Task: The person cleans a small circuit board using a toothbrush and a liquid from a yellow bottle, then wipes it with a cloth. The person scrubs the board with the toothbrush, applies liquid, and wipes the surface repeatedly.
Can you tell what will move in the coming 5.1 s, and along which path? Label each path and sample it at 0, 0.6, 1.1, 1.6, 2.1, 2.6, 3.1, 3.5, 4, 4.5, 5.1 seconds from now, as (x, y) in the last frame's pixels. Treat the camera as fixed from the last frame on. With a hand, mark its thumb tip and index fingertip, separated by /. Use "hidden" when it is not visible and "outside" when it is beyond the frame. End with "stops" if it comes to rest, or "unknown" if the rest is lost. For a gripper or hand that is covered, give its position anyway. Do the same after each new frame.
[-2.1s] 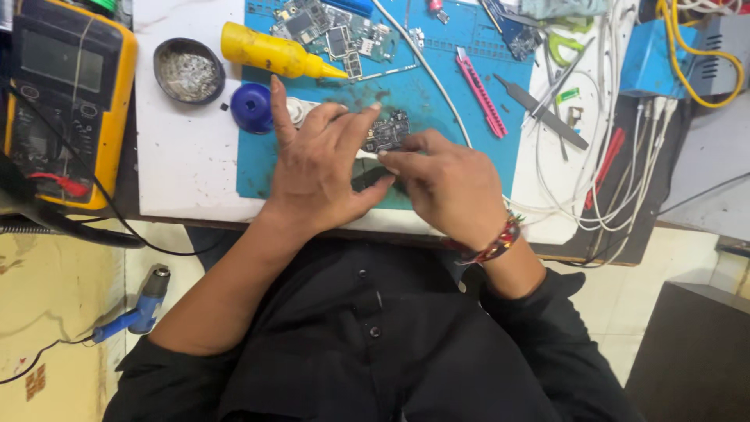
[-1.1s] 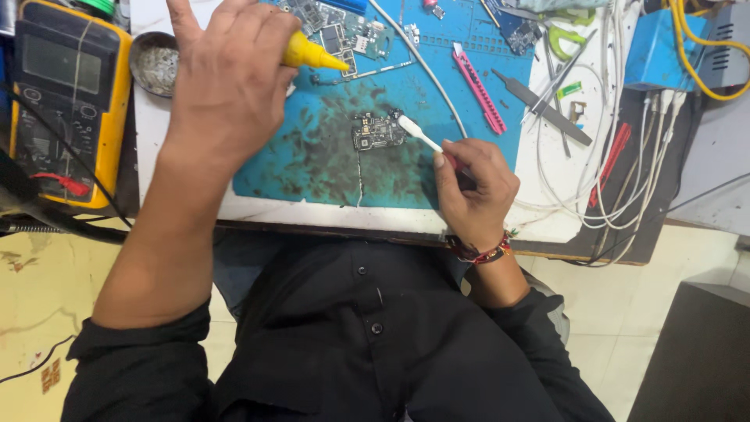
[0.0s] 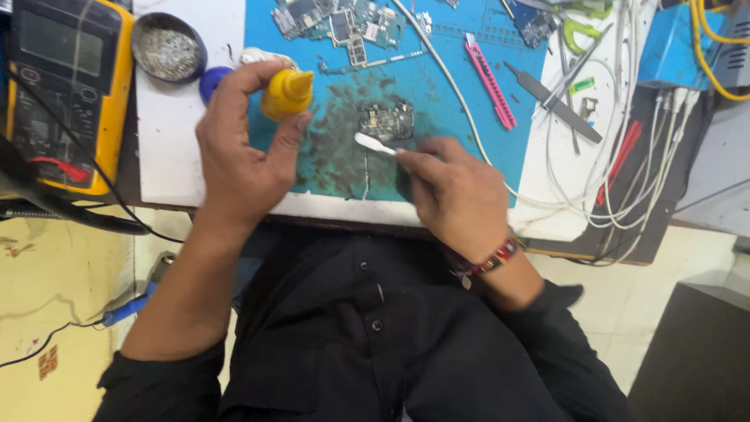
white and red toothbrush: (410, 159) (408, 144) (417, 149) (405, 146) (396, 103) (383, 118) (435, 116) (446, 151) (414, 154) (407, 151) (419, 154)
yellow squeeze bottle: (287, 94) (282, 95) (291, 94) (286, 92) (275, 98) (274, 100) (301, 113) (323, 119) (279, 105) (281, 107) (261, 93)
small dark circuit board: (387, 121) (387, 121) (387, 121) (387, 121) (374, 122) (372, 134) (382, 131) stops
left hand: (308, 115)/(283, 76) (303, 113)/(271, 74) (310, 113)/(281, 66) (306, 114)/(274, 70) (299, 114)/(264, 72) (299, 117)/(260, 70) (311, 128)/(291, 87) (305, 123)/(328, 108) (294, 124)/(270, 86) (305, 127)/(271, 93) (287, 106)/(246, 74)
right hand: (417, 176)/(403, 158) (419, 157)/(404, 140) (433, 167)/(418, 153) (417, 162)/(402, 153) (361, 150)/(405, 90) (369, 163)/(376, 98) (427, 137)/(438, 106) (449, 166)/(446, 147) (425, 178)/(410, 159) (422, 177)/(399, 153) (426, 173)/(400, 150)

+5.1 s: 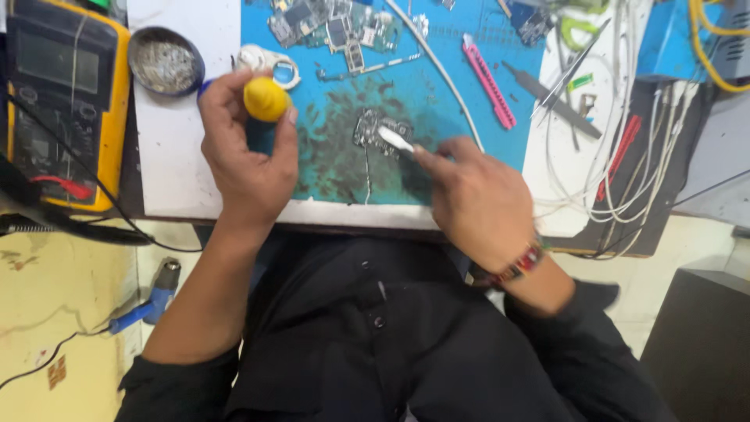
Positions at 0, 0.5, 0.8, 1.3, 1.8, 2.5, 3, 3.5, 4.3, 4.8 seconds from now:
white and red toothbrush: (424, 156) (406, 142) (385, 125) (450, 142) (412, 141) (395, 133) (403, 136) (405, 140) (413, 144) (419, 154)
yellow squeeze bottle: (266, 98) (275, 95) (273, 99) (320, 115) (312, 113) (294, 112) (296, 112) (296, 112) (289, 116) (173, 21)
left hand: (292, 111)/(253, 81) (307, 114)/(256, 67) (302, 113)/(251, 68) (304, 130)/(321, 92) (295, 127)/(318, 101) (282, 127)/(302, 100) (281, 124)/(302, 98) (280, 131)/(298, 98) (284, 132)/(277, 84) (190, 3)/outside
right hand: (432, 174)/(406, 152) (433, 175)/(408, 152) (406, 148)/(386, 130) (452, 153)/(446, 136) (427, 160)/(404, 137) (409, 147)/(385, 125) (413, 155)/(388, 141) (416, 157)/(390, 140) (417, 153)/(396, 134) (414, 152)/(395, 136)

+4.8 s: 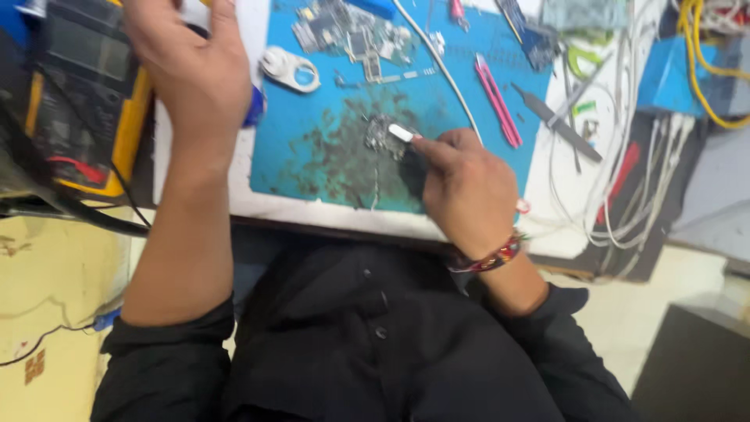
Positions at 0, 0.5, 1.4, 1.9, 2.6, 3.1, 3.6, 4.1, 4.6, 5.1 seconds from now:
white and red toothbrush: (429, 150) (423, 143) (414, 130) (411, 127) (475, 148) (455, 172) (421, 130) (428, 147) (432, 156) (431, 149)
yellow squeeze bottle: (202, 4) outside outside stops
left hand: outside (227, 0)/outside (381, 142)/(356, 67) (381, 142)/(364, 70) (386, 155)/(366, 77) (384, 174)/(373, 100) (389, 170)/(375, 105) (399, 144)/(379, 78) (394, 154)/(375, 93) (390, 166)/(374, 109)
right hand: (425, 147)/(407, 131) (423, 148)/(402, 130) (426, 139)/(406, 116) (427, 142)/(402, 123) (482, 162)/(462, 146) (448, 172)/(448, 155) (424, 142)/(415, 126) (421, 132)/(409, 113) (424, 148)/(409, 120) (426, 152)/(414, 133)

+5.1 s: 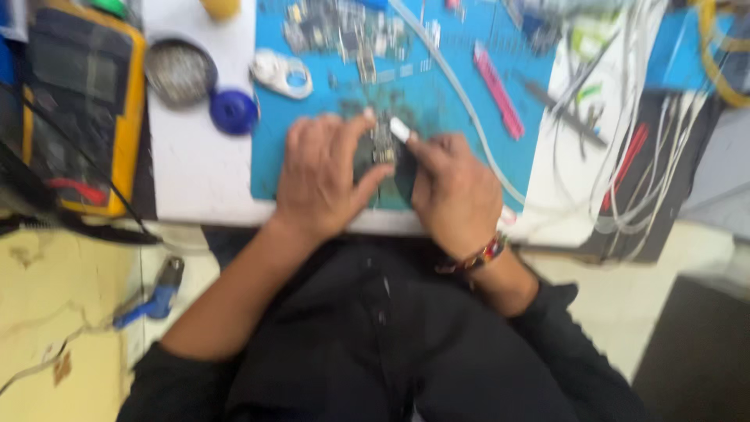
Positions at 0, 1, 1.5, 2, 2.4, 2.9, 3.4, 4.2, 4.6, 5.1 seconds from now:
white and red toothbrush: (425, 152) (465, 43) (453, 90) (443, 129) (436, 156) (419, 148) (402, 139) (420, 162) (397, 143) (447, 144)
small dark circuit board: (382, 140) (381, 140) (381, 151) (379, 150) (376, 146) (374, 137) (372, 136) (381, 147) (369, 127) (382, 139)
left hand: (386, 172)/(366, 118) (378, 176)/(366, 124) (382, 183)/(370, 124) (377, 179)/(381, 118) (391, 179)/(375, 112) (393, 175)/(374, 97) (389, 178)/(372, 95) (394, 179)/(376, 92) (384, 172)/(373, 89) (378, 172)/(372, 122)
right hand: (420, 156)/(407, 138) (414, 89)/(446, 55) unknown

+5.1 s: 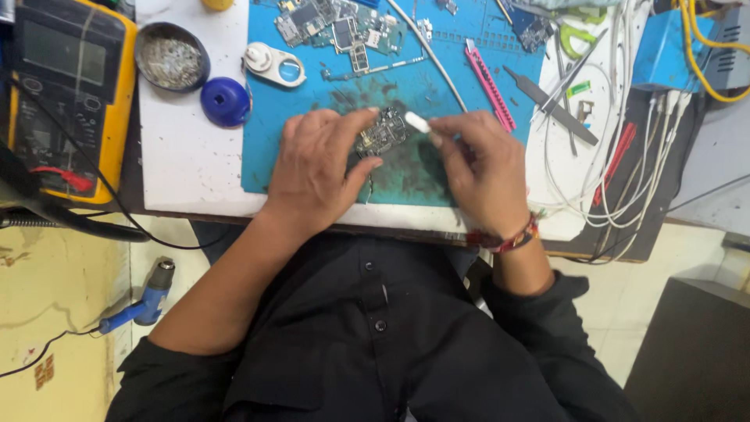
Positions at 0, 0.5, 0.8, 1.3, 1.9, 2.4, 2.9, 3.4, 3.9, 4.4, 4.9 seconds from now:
white and red toothbrush: (445, 140) (419, 135) (426, 129) (411, 148) (499, 90) stops
metal tweezers: (573, 70) (573, 70) (573, 70) (573, 70) (573, 70) (574, 56) (633, 70) (565, 41) (628, 87) (530, 218) (524, 216)
grey-green cloth: (574, 4) hidden hidden hidden hidden hidden hidden hidden (558, 19) (417, 199) (397, 196)
left hand: (377, 165)/(372, 114) (378, 161)/(373, 104) (377, 159)/(370, 102) (378, 161)/(374, 99) (379, 156)/(377, 107) (378, 159)/(371, 105) (380, 158)/(373, 104) (380, 159)/(372, 104) (384, 165)/(376, 112) (455, 202)/(457, 178) (423, 200)/(418, 186)
right hand: (440, 141)/(436, 129) (421, 143)/(399, 137) (424, 137)/(397, 132) (413, 157)/(393, 155) (430, 172)/(431, 161) (556, 77)/(572, 90) (611, 43)/(618, 42) (547, 15)/(556, 10) (613, 48)/(627, 46) (491, 209)/(507, 201) (490, 211)/(504, 203)

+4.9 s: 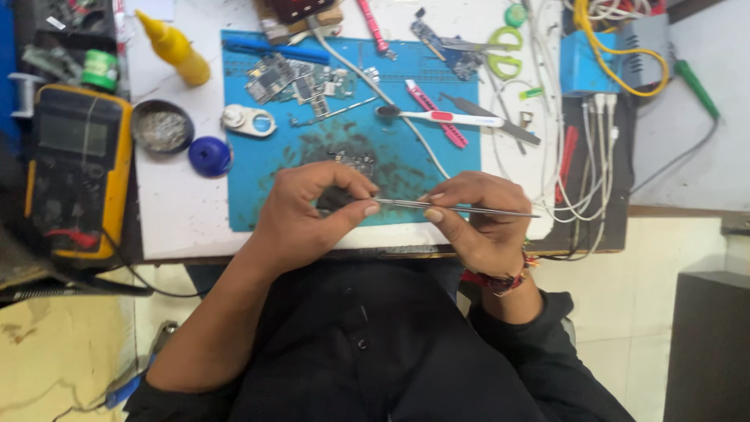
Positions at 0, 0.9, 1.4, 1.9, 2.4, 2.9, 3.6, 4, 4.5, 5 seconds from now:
yellow squeeze bottle: (177, 52) (177, 52) (177, 52) (177, 52) (177, 52) (177, 52) (177, 52) (177, 52) (177, 52) (187, 82)
metal tweezers: (457, 209) (468, 188) (433, 194) (427, 231) (414, 220) (386, 244) (335, 234) (348, 238) (383, 250) (429, 174)
grey-green cloth: (342, 205) (353, 192) (347, 195) (323, 208) (335, 215) (335, 231) (330, 238) (350, 233) (385, 252) (435, 177)
left hand: (371, 209)/(365, 198) (340, 176)/(344, 167) (347, 186)/(351, 174) (360, 212)/(363, 196) (351, 211)/(352, 196) (343, 205)/(351, 192) (328, 199)/(345, 182) (342, 250)/(346, 213) (343, 262)/(331, 243) (228, 76)/(190, 68)
right hand: (428, 209)/(439, 200) (443, 186)/(454, 173) (410, 198)/(416, 181) (400, 235)/(405, 217) (410, 219)/(397, 205) (375, 244)/(375, 232) (364, 240)/(348, 234) (362, 240)/(340, 212) (369, 232)/(368, 205) (406, 167)/(402, 153)

